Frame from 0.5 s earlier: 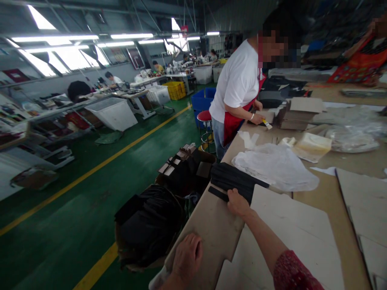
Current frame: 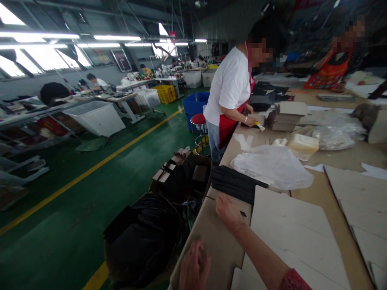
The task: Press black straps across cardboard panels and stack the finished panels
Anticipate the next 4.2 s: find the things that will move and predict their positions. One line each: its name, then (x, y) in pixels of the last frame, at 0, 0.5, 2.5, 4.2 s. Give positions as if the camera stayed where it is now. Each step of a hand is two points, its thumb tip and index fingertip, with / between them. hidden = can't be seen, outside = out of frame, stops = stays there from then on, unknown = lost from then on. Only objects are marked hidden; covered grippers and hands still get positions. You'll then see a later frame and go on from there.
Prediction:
bunch of black straps: hidden hidden (224, 202) (216, 282)
black strap: (225, 206) (180, 250) (174, 227) hidden
left hand: (206, 254)/(203, 243) (187, 243)/(191, 237) (178, 227)/(187, 226) outside/(210, 287)
right hand: (220, 206)/(217, 207) (192, 225)/(191, 227) (224, 180)/(229, 175) (223, 263)/(233, 240)

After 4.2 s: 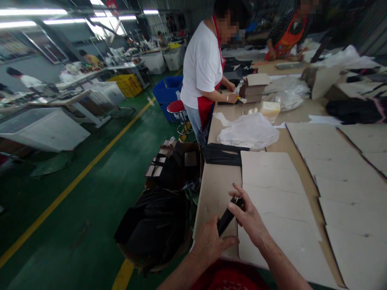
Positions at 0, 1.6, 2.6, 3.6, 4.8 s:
bunch of black straps: (227, 217) (224, 238) (241, 226) (238, 222) (244, 235)
black strap: hidden (239, 246) (279, 244) (277, 237) (281, 241)
left hand: (238, 239)/(224, 225) (234, 252)/(231, 246) (247, 239)/(246, 238) (247, 232)/(243, 230) (251, 240)/(248, 239)
right hand: (230, 203)/(232, 189) (245, 249)/(239, 249) (318, 252)/(317, 257) (316, 244)/(315, 249) (313, 246)/(314, 247)

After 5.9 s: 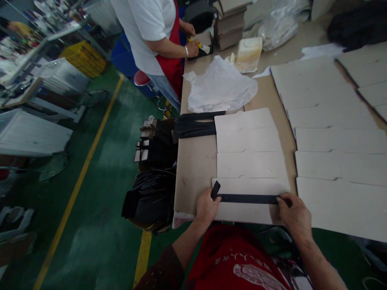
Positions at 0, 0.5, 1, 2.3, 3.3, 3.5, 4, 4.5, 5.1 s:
bunch of black straps: (215, 192) (224, 194) (222, 193) (186, 200) (190, 202) (191, 199) (197, 201) (210, 189) (216, 163)
black strap: (248, 199) (251, 198) (249, 199) (230, 207) (210, 195) stops
black strap: hidden hidden hidden hidden hidden hidden (206, 206) (239, 194) (248, 171)
cardboard panel: (249, 201) (249, 201) (249, 201) (230, 210) (202, 207) stops
left hand: (219, 197)/(215, 194) (221, 200)/(222, 196) (222, 197)/(221, 195) (196, 204)/(194, 206) (202, 214)/(200, 212) (202, 206)/(199, 210) (207, 214)/(210, 211) (221, 200)/(219, 201) (220, 172)/(220, 171)
right hand: (279, 200)/(281, 199) (279, 199)/(277, 198) (273, 197)/(278, 198) (263, 219)/(268, 227) (201, 198)/(197, 186) (203, 197)/(199, 188) (210, 205)/(210, 213) (262, 188)/(259, 186) (281, 173)/(278, 171)

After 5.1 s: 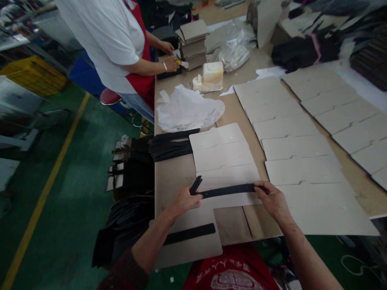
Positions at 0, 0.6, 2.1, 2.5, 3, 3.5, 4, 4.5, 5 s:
bunch of black straps: (195, 187) (199, 183) (200, 187) (202, 185) (203, 183) (203, 180) (207, 183) (205, 181) (196, 181)
black strap: (227, 190) (229, 182) (228, 183) (225, 184) (225, 184) (226, 184) (229, 181) (237, 180) (230, 185)
left hand: (200, 196)/(200, 195) (203, 192)/(204, 190) (204, 195)/(205, 194) (204, 192)/(205, 191) (204, 190)/(202, 187) (204, 189)/(201, 182) (208, 189)/(205, 187) (203, 186)/(204, 183) (200, 178)/(196, 172)
right hand: (256, 188)/(254, 185) (255, 182)/(253, 180) (255, 181)/(254, 182) (255, 182)/(252, 181) (254, 182)/(252, 181) (255, 182)/(252, 182) (251, 182)/(252, 182) (251, 181)/(246, 177) (243, 165)/(245, 159)

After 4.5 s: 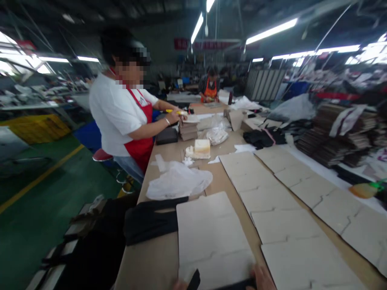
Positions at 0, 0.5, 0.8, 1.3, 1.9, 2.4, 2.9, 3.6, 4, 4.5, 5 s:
bunch of black straps: (193, 281) (181, 284) outside outside outside outside outside outside outside outside outside
black strap: (236, 286) outside outside outside outside outside outside stops
cardboard panel: (219, 273) (219, 273) (219, 273) outside outside outside outside stops
cardboard panel: (213, 239) (213, 239) (213, 239) (213, 239) (213, 239) (213, 239) (218, 241) outside outside stops
left hand: outside/(192, 283) (187, 277)/(183, 264) outside outside outside outside unknown
right hand: (254, 279)/(247, 271) (240, 250)/(241, 240) (254, 279)/(260, 267) (255, 281)/(258, 277) outside outside (245, 254)/(250, 240) outside/(222, 285) outside outside outside

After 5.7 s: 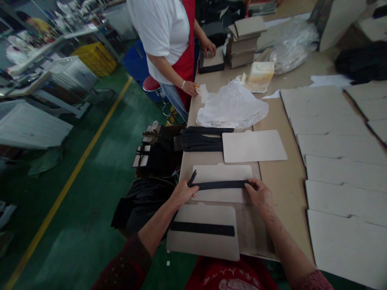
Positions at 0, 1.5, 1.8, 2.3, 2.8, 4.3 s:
bunch of black straps: (191, 180) (193, 179) (197, 186) (194, 176) (195, 175) (202, 175)
left hand: (197, 188)/(197, 186) (198, 186)/(199, 184) (200, 190)/(200, 189) (199, 183)/(198, 179) (199, 181)/(197, 180) (203, 181)/(201, 180)

